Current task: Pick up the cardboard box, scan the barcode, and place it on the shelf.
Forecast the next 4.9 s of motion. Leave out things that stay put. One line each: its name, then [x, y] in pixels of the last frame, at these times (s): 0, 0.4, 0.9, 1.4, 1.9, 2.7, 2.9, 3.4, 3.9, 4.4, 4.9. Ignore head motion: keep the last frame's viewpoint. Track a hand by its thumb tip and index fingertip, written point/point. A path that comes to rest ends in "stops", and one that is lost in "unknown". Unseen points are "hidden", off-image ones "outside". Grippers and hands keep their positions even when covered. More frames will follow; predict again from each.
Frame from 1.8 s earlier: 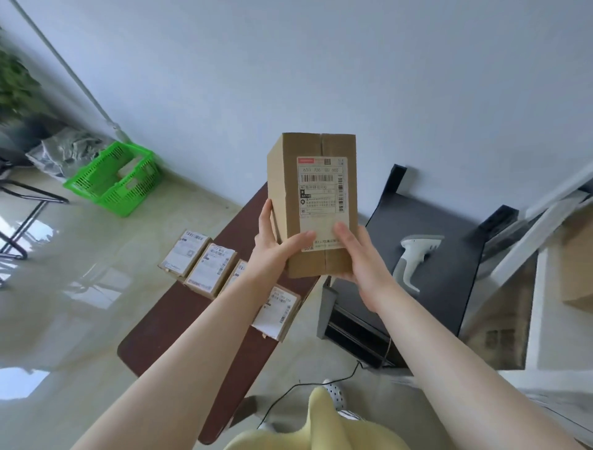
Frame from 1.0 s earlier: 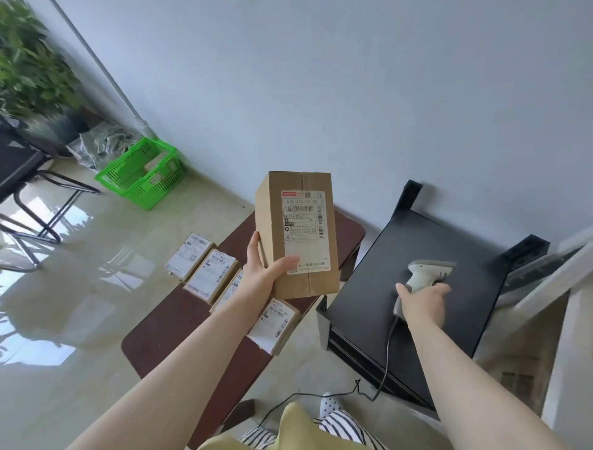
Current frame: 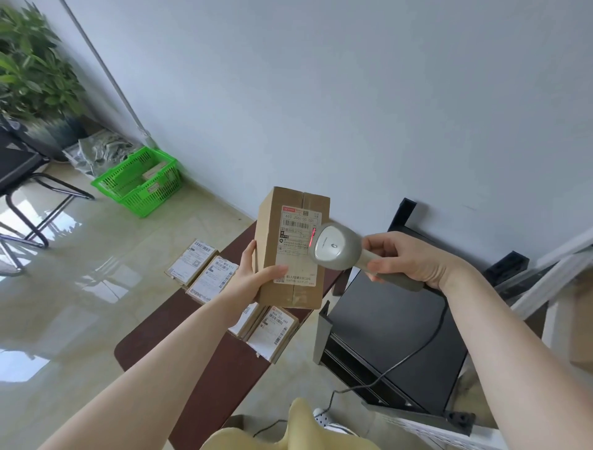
large cardboard box with red-logo label: [294, 247] [288, 246] [290, 233] [303, 234] [302, 242] [323, 250] [330, 294] outside outside hidden hidden
gray handheld barcode scanner: [359, 256] [353, 250] [335, 237] [353, 235] [414, 287] [406, 283] [406, 283] [406, 283] [406, 283] hidden hidden
left hand: [290, 273]/[261, 238] [286, 272]/[255, 239] [293, 253]/[256, 235] [307, 254]/[266, 232] [305, 266]/[272, 247] [325, 278]/[290, 247] [328, 327]/[301, 275] outside outside unknown
right hand: [365, 266]/[361, 265] [356, 258]/[350, 262] [331, 227]/[318, 239] [349, 227]/[338, 239] [401, 279]/[420, 293] [363, 251]/[361, 252] [347, 318]/[341, 285] outside outside unknown

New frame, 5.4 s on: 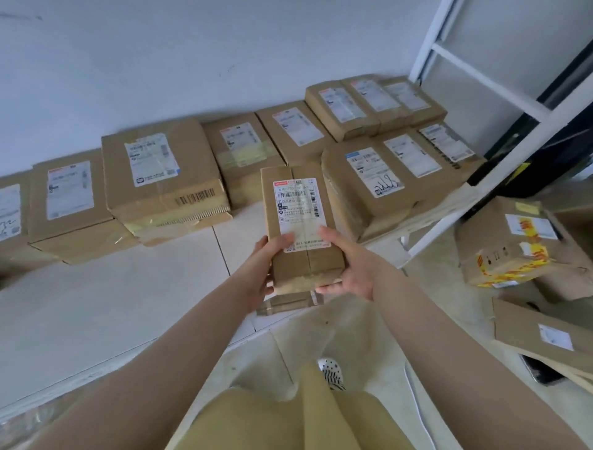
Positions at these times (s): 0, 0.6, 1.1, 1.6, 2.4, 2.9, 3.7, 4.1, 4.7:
large cardboard box with red-logo label: [301, 226] [336, 193] [331, 185] [331, 185] [333, 196] hidden hidden hidden hidden
left hand: [297, 237]/[291, 237] [332, 201]/[323, 215] [340, 197]/[319, 205] [336, 197]/[319, 203] [230, 291]/[233, 297] outside outside outside outside
right hand: [315, 232]/[310, 240] [350, 197]/[341, 217] [347, 188]/[339, 216] [347, 190]/[334, 217] [290, 260]/[290, 268] outside outside outside outside

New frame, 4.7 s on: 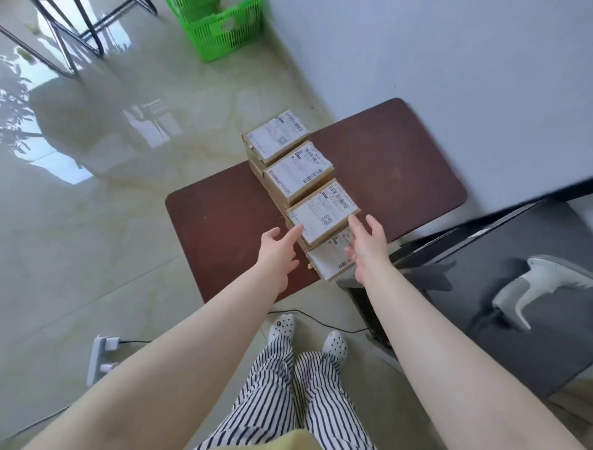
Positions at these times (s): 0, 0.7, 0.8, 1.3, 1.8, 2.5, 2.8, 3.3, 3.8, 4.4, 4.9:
gray handheld barcode scanner: [539, 282] [539, 282] [539, 282] [539, 282] [532, 282] [570, 259] [589, 222] [584, 221] [566, 280] [519, 283] [539, 288]
small cardboard box with QR-code label: [323, 212] [329, 211] [337, 202] [496, 201] [559, 214] [515, 195] [539, 189] [527, 192] [503, 194] [534, 219] [545, 233]
left hand: [303, 225]/[279, 229] [313, 220]/[290, 221] [322, 213]/[295, 216] [473, 206]/[469, 215] [556, 221]/[534, 218] [506, 203]/[500, 199] [531, 202]/[525, 198] [519, 204]/[514, 199] [496, 203]/[484, 197] [527, 230]/[513, 219] [533, 248]/[517, 235]
right hand: [349, 215]/[365, 215] [351, 204]/[361, 201] [359, 189]/[373, 184] [562, 171]/[550, 169] outside outside/[588, 258] outside outside [592, 270]/[586, 285] [530, 285]/[542, 299] [586, 285]/[577, 289]

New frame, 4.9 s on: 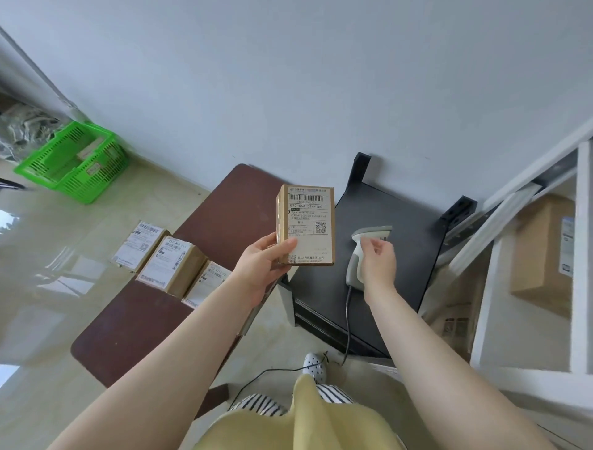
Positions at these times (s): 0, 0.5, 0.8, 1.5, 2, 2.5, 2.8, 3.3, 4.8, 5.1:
small cardboard box with QR-code label: [308, 225] [319, 347] outside outside outside outside outside outside outside outside
left hand: [294, 241]/[294, 234] [298, 376]/[305, 369] outside outside outside outside outside outside outside outside
right hand: [364, 237]/[367, 242] [338, 371]/[329, 359] outside outside outside outside outside outside outside outside

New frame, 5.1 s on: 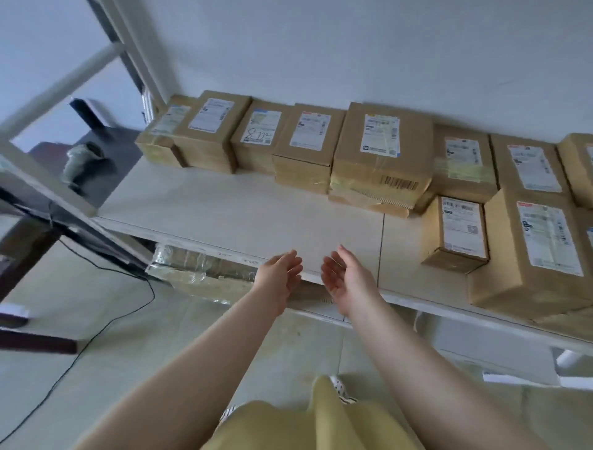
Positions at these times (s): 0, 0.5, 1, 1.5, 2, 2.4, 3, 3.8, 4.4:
small cardboard box with red-logo label: [1, 237] [1, 237] [1, 237] [1, 237] [1, 237] [2, 236] outside outside outside
left hand: [295, 254]/[297, 256] [48, 315]/[47, 319] outside outside outside outside outside outside outside
right hand: [334, 248]/[329, 257] [126, 285]/[128, 288] [6, 257]/[10, 259] outside outside/[1, 223] [5, 219]/[23, 219] outside [32, 144]/[49, 145] [55, 165]/[78, 162]

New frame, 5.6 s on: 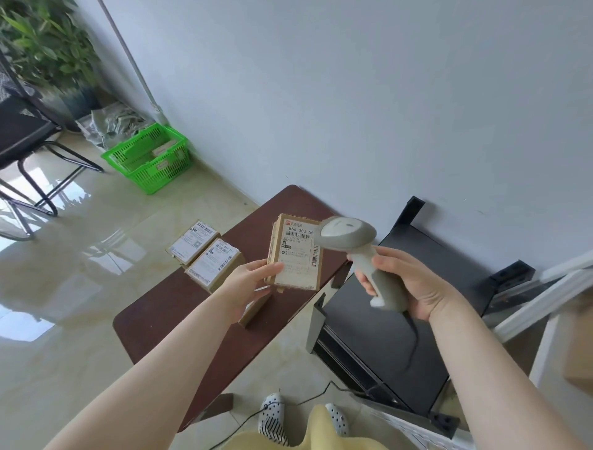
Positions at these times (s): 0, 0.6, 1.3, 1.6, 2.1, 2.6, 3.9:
gray handheld barcode scanner: [364, 257] [344, 261] [400, 292] [407, 297] [397, 296] [404, 296] [404, 296]
small cardboard box with red-logo label: [297, 252] [302, 248] [297, 256] [309, 254] [332, 265] [327, 300] outside
left hand: [281, 264]/[285, 262] [297, 261]/[292, 261] [290, 270]/[287, 270] [299, 271]/[296, 268] [323, 284]/[322, 279] [318, 325]/[317, 321] outside
right hand: [366, 264]/[350, 269] [345, 254]/[329, 268] [389, 284]/[397, 295] [395, 291]/[410, 302] [391, 297]/[403, 305] [374, 298]/[371, 312] outside

